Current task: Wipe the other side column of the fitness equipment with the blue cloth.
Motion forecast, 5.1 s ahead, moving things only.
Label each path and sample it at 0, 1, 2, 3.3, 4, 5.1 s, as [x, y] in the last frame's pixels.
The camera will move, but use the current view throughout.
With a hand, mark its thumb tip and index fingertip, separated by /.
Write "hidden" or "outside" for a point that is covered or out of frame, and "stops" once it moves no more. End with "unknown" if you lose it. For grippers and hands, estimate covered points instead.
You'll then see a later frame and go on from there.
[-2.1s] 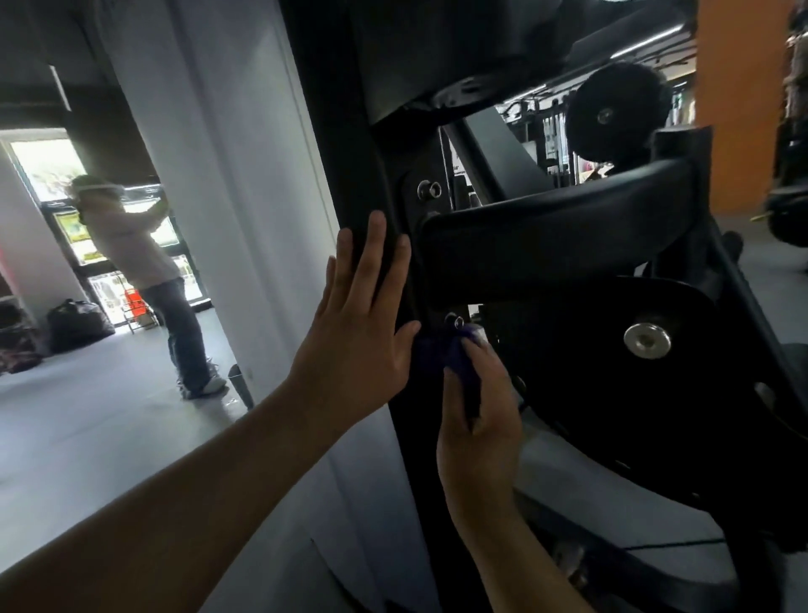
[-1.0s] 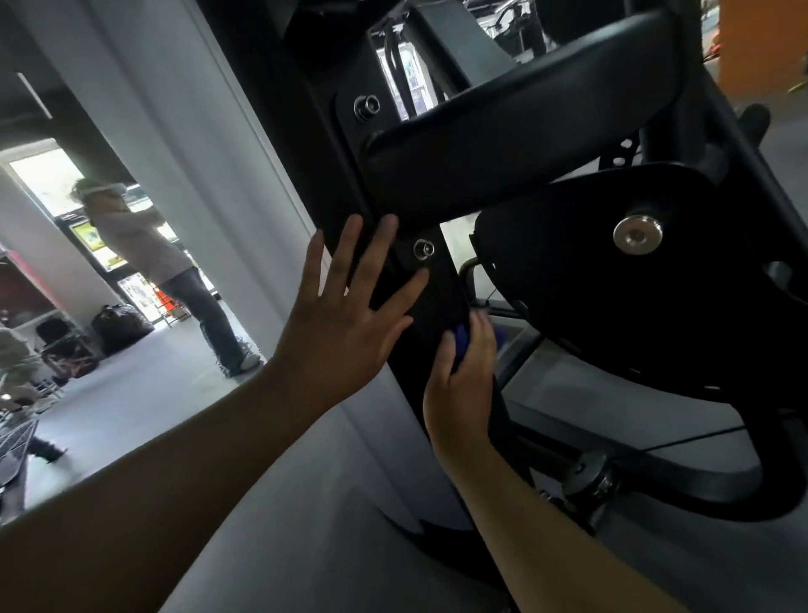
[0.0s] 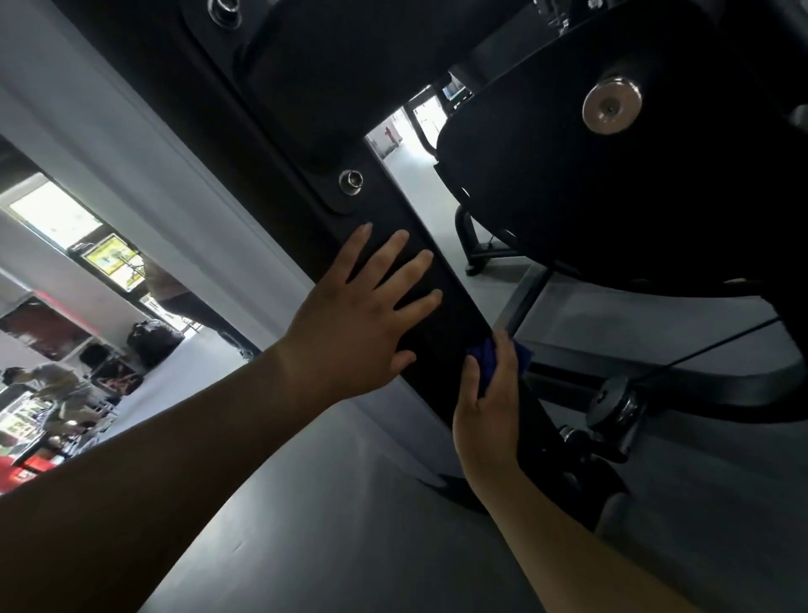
blue cloth: [492, 358] [549, 433] [550, 433] [595, 481] [602, 471] [614, 481]
left hand: [414, 349]/[438, 282] [512, 419]/[523, 366] [528, 425]/[532, 378] [537, 467]/[549, 410] [533, 465]/[543, 408] [536, 463]/[542, 406]
right hand: [471, 356]/[495, 329] [542, 424]/[547, 410] [536, 435]/[554, 412] [594, 474]/[605, 473] [593, 467]/[585, 470] [593, 488]/[590, 478]

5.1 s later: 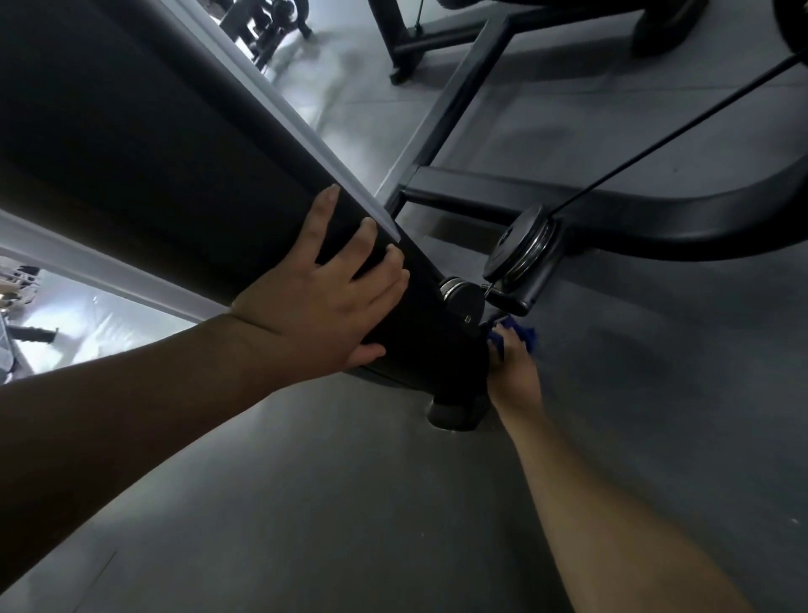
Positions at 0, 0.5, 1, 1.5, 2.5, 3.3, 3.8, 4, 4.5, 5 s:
blue cloth: [513, 335] [457, 337] [440, 273] [356, 193] [412, 241] [393, 210] [261, 67] outside outside outside
left hand: [382, 334]/[397, 252] [382, 342]/[399, 257] [387, 343]/[409, 258] [307, 241]/[308, 163] [286, 199]/[258, 115] [240, 202]/[209, 69] [22, 54]/outside outside unknown
right hand: [486, 344]/[488, 332] [441, 336]/[459, 316] [430, 261]/[426, 274] [368, 198]/[344, 219] [409, 232]/[394, 243] [391, 199]/[366, 227] [245, 45]/[248, 96] outside outside outside

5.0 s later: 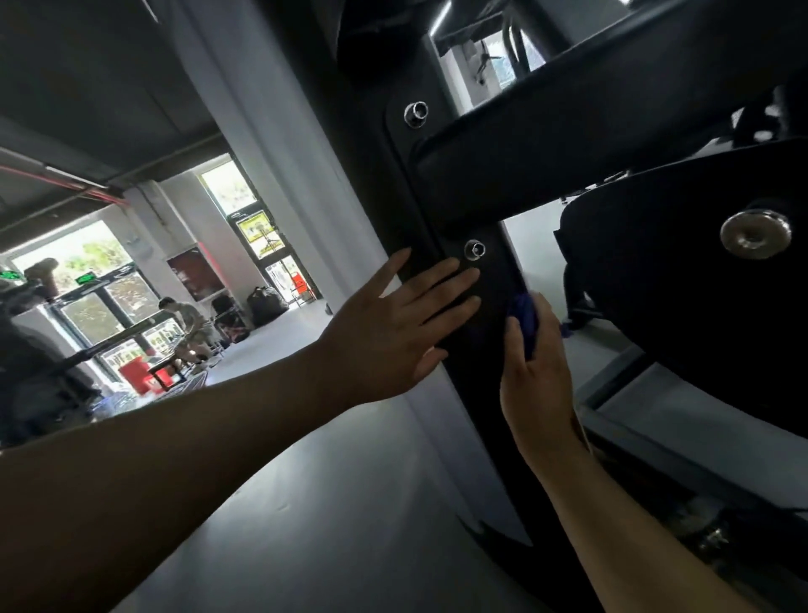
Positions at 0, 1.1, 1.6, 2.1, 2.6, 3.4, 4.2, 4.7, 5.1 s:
blue cloth: [524, 319] [398, 253] [365, 183] [304, 78] outside outside outside outside outside
left hand: [447, 342]/[470, 287] [375, 228]/[326, 117] [341, 212]/[283, 108] [229, 60]/outside outside outside outside outside outside
right hand: [516, 320]/[525, 292] [408, 294]/[374, 247] [384, 230]/[346, 185] [315, 133]/[279, 87] outside outside outside outside outside

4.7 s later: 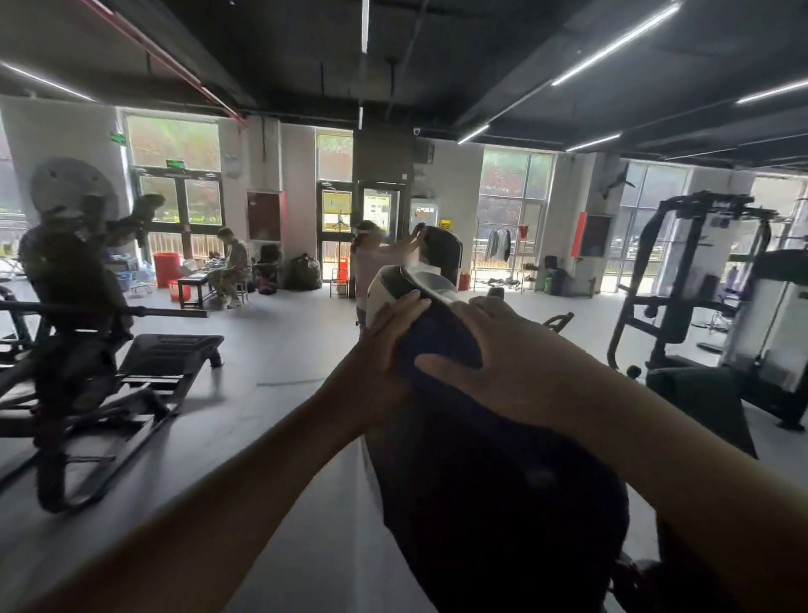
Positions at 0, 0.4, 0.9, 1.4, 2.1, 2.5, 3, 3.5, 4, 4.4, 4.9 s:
blue cloth: [444, 348] [388, 300] [367, 280] [374, 276] [392, 266] [400, 272] [420, 282] [418, 289] [422, 294] [423, 299] [433, 334]
left hand: [436, 350]/[420, 302] [372, 317]/[385, 284] [368, 302]/[379, 265] [376, 289]/[388, 261] [395, 289]/[412, 273] [398, 292]/[415, 276] [413, 309]/[426, 290] [435, 301]/[441, 285] [441, 297]/[440, 281] stops
right hand: [425, 358]/[442, 304] [380, 302]/[379, 289] [359, 279]/[377, 265] [365, 280]/[389, 269] [390, 263]/[397, 261] [398, 262]/[412, 259] [417, 281]/[429, 278] [414, 298]/[422, 287] [418, 305]/[429, 296] [419, 311]/[430, 301] [430, 330]/[442, 332]

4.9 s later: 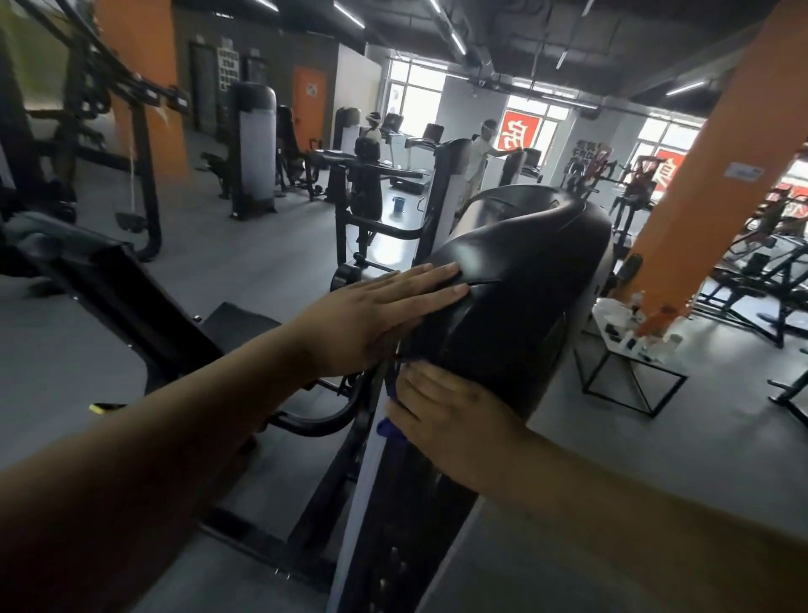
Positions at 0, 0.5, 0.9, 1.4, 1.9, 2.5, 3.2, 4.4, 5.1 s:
blue cloth: [398, 420] [461, 331] [498, 343] [466, 399] [458, 413] [484, 344] [513, 337] [450, 424] [419, 495]
left hand: [416, 317]/[456, 277] [419, 316]/[451, 275] [426, 328]/[451, 283] [429, 339]/[448, 287] [427, 340]/[449, 288] [430, 342]/[449, 288] [462, 335]/[478, 288] [417, 416]/[420, 359] [394, 473]/[399, 442]
right hand: [411, 413]/[396, 385] [457, 369]/[438, 336] [467, 381]/[468, 334] [443, 416]/[458, 371] [427, 431]/[455, 384] [464, 358]/[511, 319] [483, 364]/[504, 317] [444, 440]/[436, 409] [418, 500]/[409, 472]

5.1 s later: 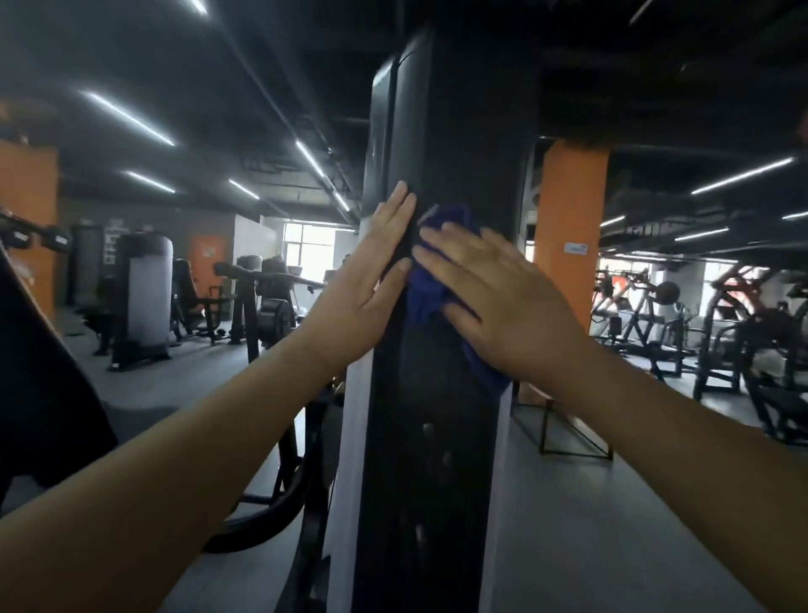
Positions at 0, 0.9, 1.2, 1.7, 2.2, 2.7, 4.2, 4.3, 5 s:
blue cloth: [444, 278] [460, 268] [421, 387] [411, 378] [410, 445] [417, 516] [363, 602] [368, 549] outside
left hand: [405, 260]/[405, 199] [395, 295]/[404, 233] [394, 295]/[407, 235] [391, 297]/[405, 237] [417, 319]/[410, 243] [435, 352]/[404, 262] [419, 456]/[423, 380] [418, 456]/[423, 381] [416, 519]/[413, 436]
right hand: [444, 294]/[425, 236] [444, 287]/[438, 227] [429, 389]/[393, 346] [417, 378]/[389, 341] [426, 466]/[386, 424] [434, 524]/[397, 494] [380, 600]/[364, 560] [380, 536]/[371, 492] outside/[381, 592]

